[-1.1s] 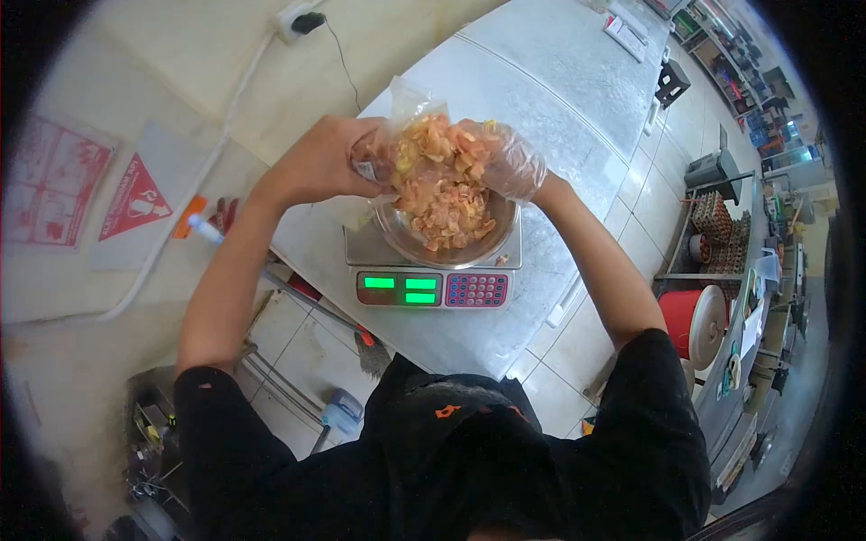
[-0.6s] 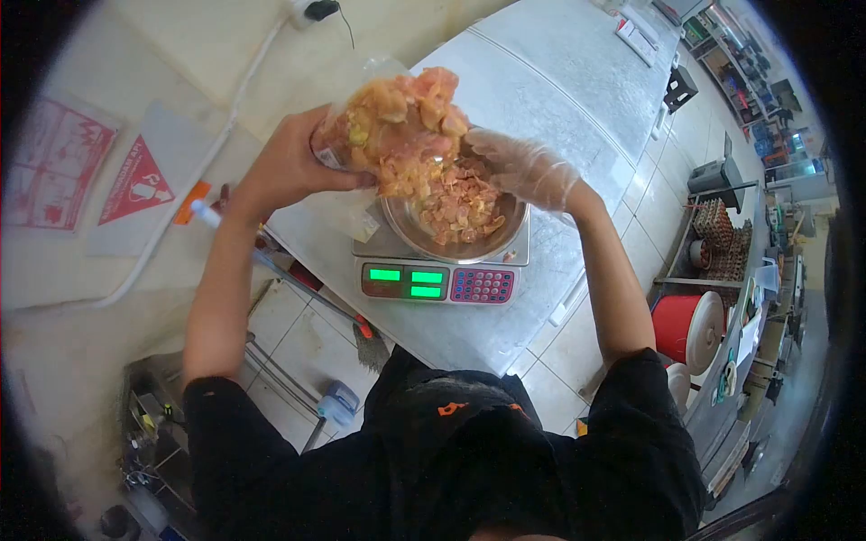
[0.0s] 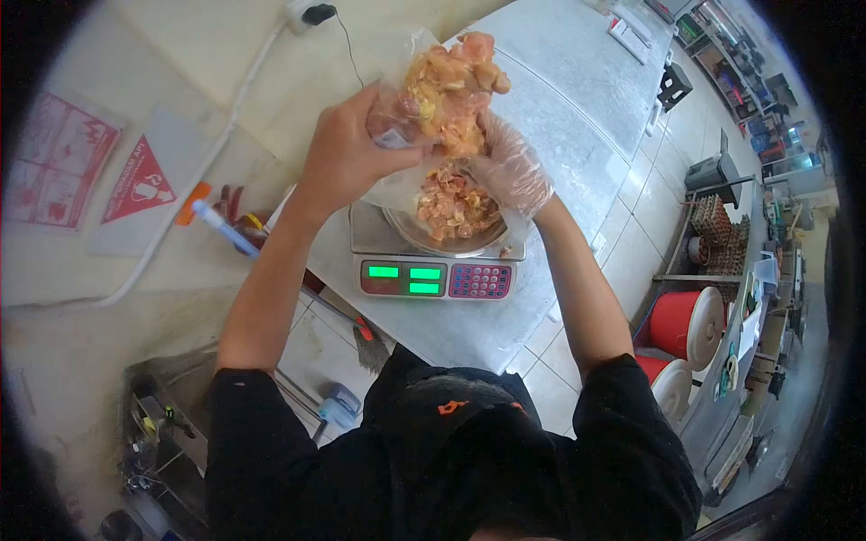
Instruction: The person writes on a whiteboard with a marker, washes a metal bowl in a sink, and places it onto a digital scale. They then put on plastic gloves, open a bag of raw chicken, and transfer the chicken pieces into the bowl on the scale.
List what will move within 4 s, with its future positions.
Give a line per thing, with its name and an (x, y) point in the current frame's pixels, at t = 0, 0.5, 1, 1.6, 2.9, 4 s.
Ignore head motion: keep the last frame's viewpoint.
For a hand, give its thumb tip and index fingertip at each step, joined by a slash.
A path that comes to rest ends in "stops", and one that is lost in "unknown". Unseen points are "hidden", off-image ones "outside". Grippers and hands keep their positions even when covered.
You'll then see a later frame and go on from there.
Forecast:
clear plastic bag of raw chicken: (436, 105) (401, 104) (349, 87) (340, 100) (277, 192) (459, 246)
left hand: (425, 147)/(405, 114) (401, 154)/(388, 108) (355, 147)/(334, 91) (354, 157)/(328, 106) (299, 250)/(273, 200) (462, 301)/(442, 235)
right hand: (450, 154)/(450, 109) (484, 149)/(476, 147) (487, 185)/(470, 165) (531, 172)/(524, 174) (521, 171)/(512, 155) (474, 264)/(466, 186)

